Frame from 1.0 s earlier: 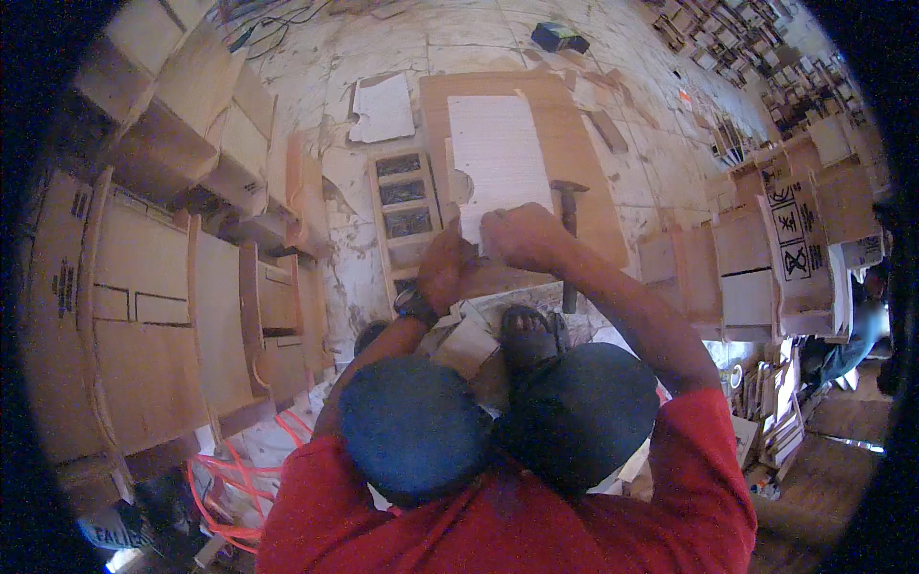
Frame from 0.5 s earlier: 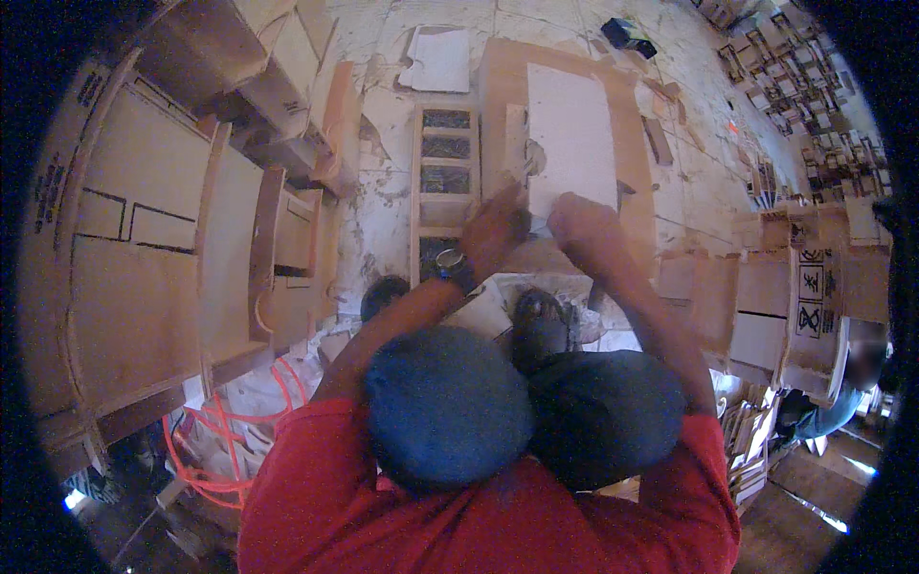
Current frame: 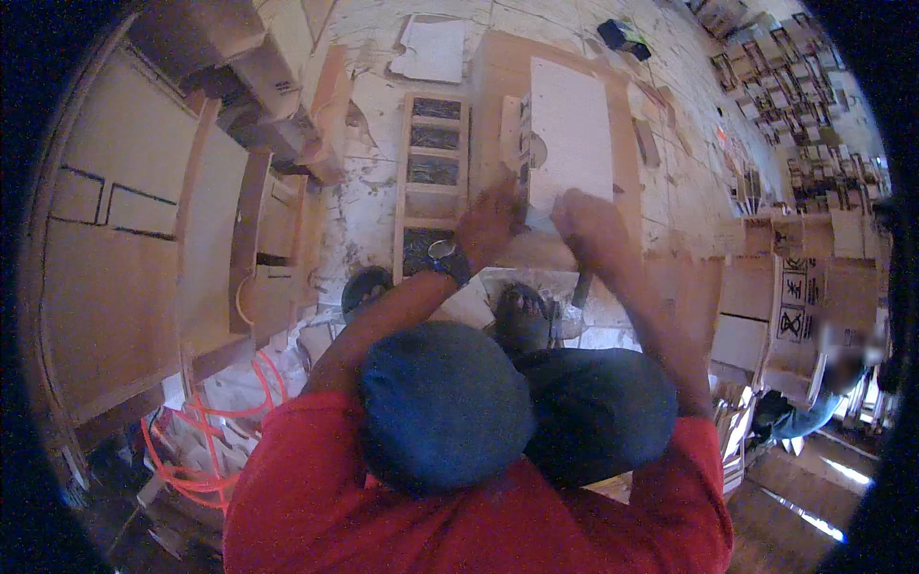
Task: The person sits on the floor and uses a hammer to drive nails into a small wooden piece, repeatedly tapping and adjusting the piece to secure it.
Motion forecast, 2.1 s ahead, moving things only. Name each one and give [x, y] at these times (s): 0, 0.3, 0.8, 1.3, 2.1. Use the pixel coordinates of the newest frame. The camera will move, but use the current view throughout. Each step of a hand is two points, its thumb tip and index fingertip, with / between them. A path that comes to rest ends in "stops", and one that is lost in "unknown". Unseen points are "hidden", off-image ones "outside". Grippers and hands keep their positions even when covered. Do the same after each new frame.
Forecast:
left hand: [519, 224]/[512, 181] [524, 218]/[527, 186] [527, 224]/[526, 203] [524, 221]/[523, 191] [522, 220]/[518, 173]
right hand: [550, 212]/[564, 208] [557, 206]/[568, 206] [569, 213]/[577, 212] [556, 229]/[572, 234] [513, 294]/[514, 287]

